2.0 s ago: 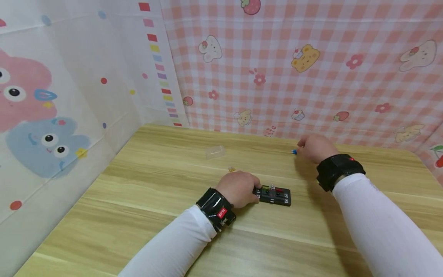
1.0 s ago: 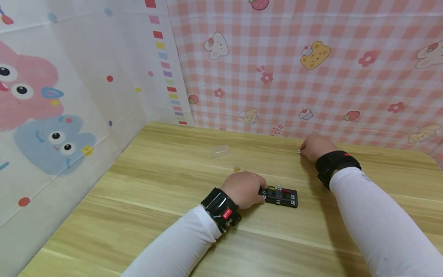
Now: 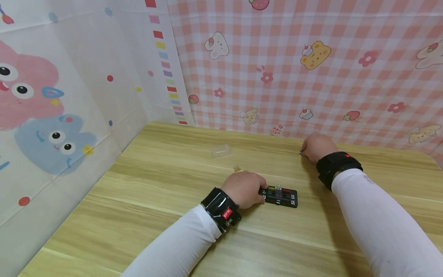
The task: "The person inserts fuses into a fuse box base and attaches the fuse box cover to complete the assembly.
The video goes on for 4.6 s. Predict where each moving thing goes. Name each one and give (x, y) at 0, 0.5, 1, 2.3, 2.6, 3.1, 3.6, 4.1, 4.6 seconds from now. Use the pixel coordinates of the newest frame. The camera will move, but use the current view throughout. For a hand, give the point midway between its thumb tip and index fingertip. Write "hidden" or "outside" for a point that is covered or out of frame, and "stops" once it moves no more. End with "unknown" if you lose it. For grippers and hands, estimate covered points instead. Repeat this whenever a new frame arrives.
blue blade fuse: (302, 152) (303, 152) (296, 158) (288, 191) (286, 193) (284, 195) (284, 196) hidden hidden
right hand: (298, 153) (298, 151) (291, 158) (284, 188) (283, 192) (282, 194) stops

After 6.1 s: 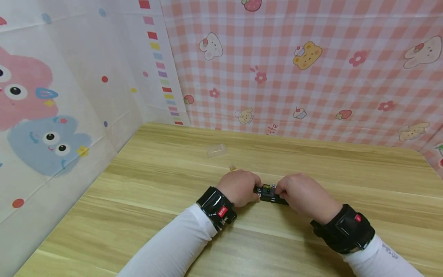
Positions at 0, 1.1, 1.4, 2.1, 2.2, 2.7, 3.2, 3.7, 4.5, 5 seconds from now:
amber blade fuse: (233, 168) (233, 168) (233, 168) (233, 168) (233, 168) hidden hidden hidden (255, 177) (268, 188)
left hand: (258, 192) (258, 191) (258, 191) (239, 167) (234, 163) (234, 169) (233, 169) (231, 166) (254, 173) (266, 185)
right hand: (275, 194) (282, 190) (284, 195) stops

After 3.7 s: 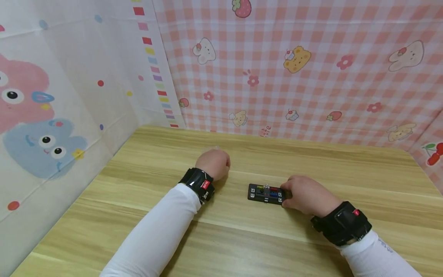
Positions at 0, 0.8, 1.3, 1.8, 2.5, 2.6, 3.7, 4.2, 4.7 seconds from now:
amber blade fuse: hidden (248, 177) (261, 188) (261, 191) (262, 192) (262, 192) hidden hidden hidden
left hand: (225, 167) (248, 174) (259, 185) (260, 187) (261, 189) stops

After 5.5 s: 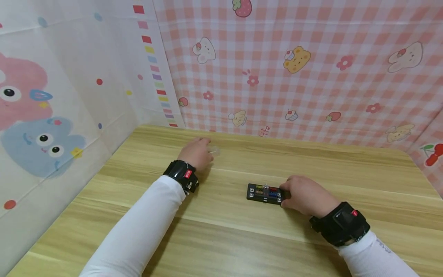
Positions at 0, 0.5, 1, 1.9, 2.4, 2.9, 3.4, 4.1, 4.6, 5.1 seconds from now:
clear plastic fuse box cover: (213, 152) (212, 151) (213, 151) (225, 154) (247, 168) (265, 185) (268, 188) (270, 191) stops
left hand: (212, 149) (207, 150) (207, 152) (221, 153) (240, 168) (254, 181) (257, 184) (259, 188) (260, 188) unknown

